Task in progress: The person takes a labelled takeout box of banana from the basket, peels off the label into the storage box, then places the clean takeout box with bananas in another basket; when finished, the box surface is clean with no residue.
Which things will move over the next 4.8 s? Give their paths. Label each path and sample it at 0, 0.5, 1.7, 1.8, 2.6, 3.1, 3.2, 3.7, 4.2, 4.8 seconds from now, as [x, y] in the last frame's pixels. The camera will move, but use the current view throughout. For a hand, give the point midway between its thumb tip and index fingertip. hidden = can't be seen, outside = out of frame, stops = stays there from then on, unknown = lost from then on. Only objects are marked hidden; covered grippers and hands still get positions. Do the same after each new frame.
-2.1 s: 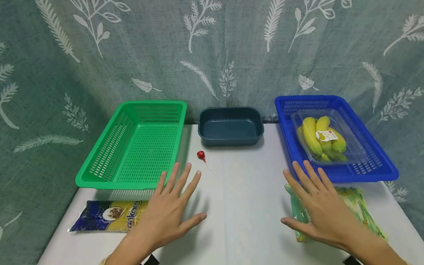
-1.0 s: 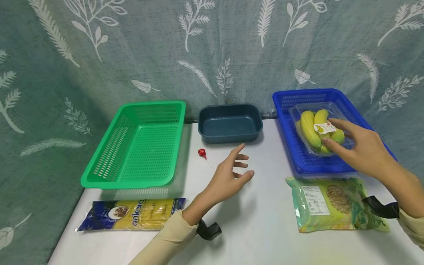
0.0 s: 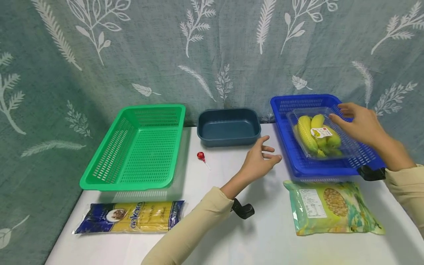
clear plastic box of bananas: [320, 134] [320, 134] [316, 135] [316, 135] [320, 129] [327, 118] [328, 116] [323, 112] [305, 109] [284, 108]
white banana label sticker: [321, 132] [321, 132] [315, 134] [315, 134] [318, 127] [324, 117] [325, 114] [320, 109] [302, 108] [280, 107]
left hand: [268, 145] [276, 145] [285, 149] [285, 149] [285, 148] [284, 148] [283, 146] [279, 133] [269, 129] [251, 123]
right hand: [327, 111] [330, 109] [318, 124] [316, 123] [329, 112] unknown

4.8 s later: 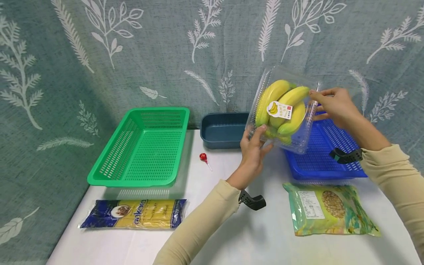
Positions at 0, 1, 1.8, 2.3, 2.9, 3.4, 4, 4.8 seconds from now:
clear plastic box of bananas: [284, 110] [272, 126] [253, 138] [243, 160] [236, 178] [235, 184] stops
white banana label sticker: [280, 110] [261, 122] [240, 128] [231, 150] [227, 168] [226, 174] stops
left hand: [252, 124] [229, 125] [213, 131] [205, 154] [203, 170] [204, 176] stops
right hand: [306, 93] [294, 108] [279, 133] [267, 157] [257, 176] [255, 181] [258, 174] [224, 165]

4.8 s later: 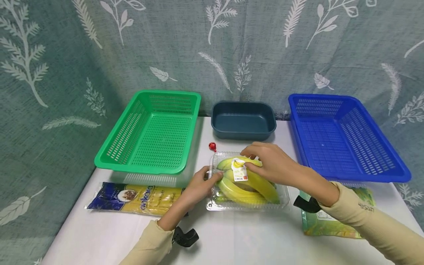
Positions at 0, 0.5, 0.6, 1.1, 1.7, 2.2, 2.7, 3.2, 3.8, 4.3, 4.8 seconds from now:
white banana label sticker: [239, 170] [239, 170] [239, 171] [239, 172] [239, 173] [240, 174] [241, 160] [251, 155] [262, 148] [267, 141] [264, 131]
left hand: [215, 171] [215, 171] [215, 171] [215, 171] [215, 171] [214, 171] [214, 171] [213, 170] [214, 155] [214, 135] [214, 115]
right hand: [238, 160] [229, 162] [228, 162] [231, 163] [234, 163] [236, 165] [239, 158] [249, 153] [262, 146] [266, 136] [262, 124]

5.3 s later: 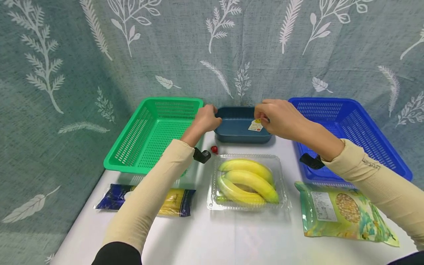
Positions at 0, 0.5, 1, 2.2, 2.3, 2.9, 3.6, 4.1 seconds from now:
white banana label sticker: [256, 126] [251, 122] [248, 122] stops
left hand: [214, 115] [212, 119] [214, 122] [214, 123] [214, 123] [214, 123] [215, 124] [218, 118]
right hand: [253, 120] [247, 118] [243, 118] [239, 120] [239, 120] [240, 115] [243, 111] [250, 111]

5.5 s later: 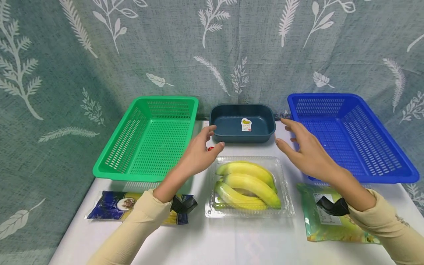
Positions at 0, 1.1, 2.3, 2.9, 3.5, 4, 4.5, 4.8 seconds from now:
clear plastic box of bananas: [248, 186] [248, 186] [248, 185] [251, 180] [252, 174] [247, 163] [238, 154] [228, 148]
left hand: [215, 134] [208, 161] [210, 167] [211, 164] [208, 162] [202, 156] [194, 151] [185, 148]
right hand: [272, 130] [271, 159] [274, 170] [280, 163] [284, 155] [280, 142] [267, 128] [256, 119]

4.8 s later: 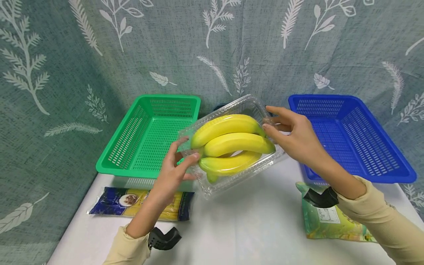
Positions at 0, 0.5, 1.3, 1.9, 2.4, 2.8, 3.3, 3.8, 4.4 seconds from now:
clear plastic box of bananas: [231, 146] [214, 137] [186, 127] [175, 125] [165, 122] [158, 119] [154, 121] [153, 122] [149, 124]
left hand: [189, 145] [173, 142] [150, 139] [142, 139] [135, 140] [128, 139] [123, 139] [128, 136] [129, 135]
right hand: [259, 118] [240, 107] [210, 95] [199, 92] [194, 91] [195, 92] [187, 99] [176, 94] [171, 100]

